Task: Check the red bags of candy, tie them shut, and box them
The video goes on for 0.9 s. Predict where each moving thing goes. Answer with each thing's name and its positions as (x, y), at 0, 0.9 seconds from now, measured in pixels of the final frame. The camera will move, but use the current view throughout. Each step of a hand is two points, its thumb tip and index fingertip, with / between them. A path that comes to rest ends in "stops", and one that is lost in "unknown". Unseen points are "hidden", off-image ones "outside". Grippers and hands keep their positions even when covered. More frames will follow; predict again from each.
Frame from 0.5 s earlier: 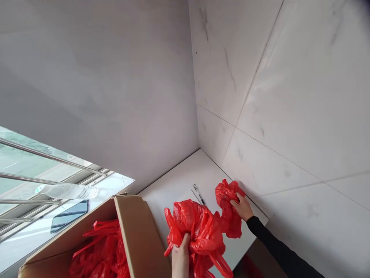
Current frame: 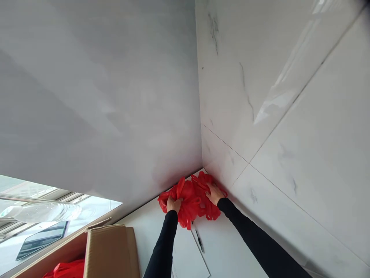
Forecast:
large bunch of red bags: (180, 201) (188, 204)
small bunch of red bags: (206, 193) (215, 197)
cardboard box of red bags: (92, 256) outside
left hand: (178, 192)/(176, 194) outside
right hand: (203, 189)/(204, 183) (216, 258)/(210, 247)

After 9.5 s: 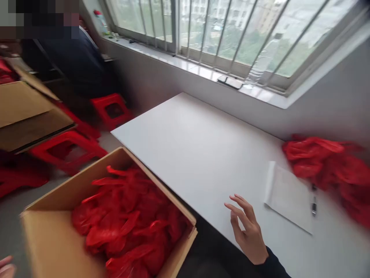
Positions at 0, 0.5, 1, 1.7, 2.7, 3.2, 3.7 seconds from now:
red bag of candy: hidden (312, 154) (322, 162) (277, 216) (289, 219) (300, 217) (305, 226)
right hand: (232, 216)/(223, 206) (312, 169)/(314, 159) (334, 168)/(326, 160) (297, 235)/(291, 228) (306, 234)/(304, 223) (335, 240)/(342, 224) (303, 241)/(293, 246)

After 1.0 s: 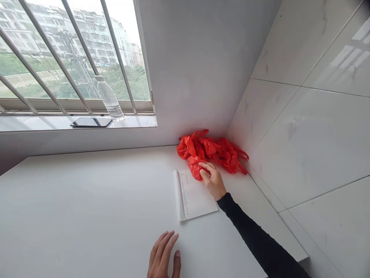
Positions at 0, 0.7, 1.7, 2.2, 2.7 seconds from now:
red bag of candy: (197, 168) (186, 265) (192, 260) (188, 261) (189, 277)
left hand: (174, 251)/(178, 235) outside/(180, 275) (178, 276)/(184, 259) (161, 277)/(157, 263) outside
right hand: (202, 169)/(199, 163) (204, 273)/(199, 267) (208, 262)/(204, 248) (215, 256)/(217, 225) outside

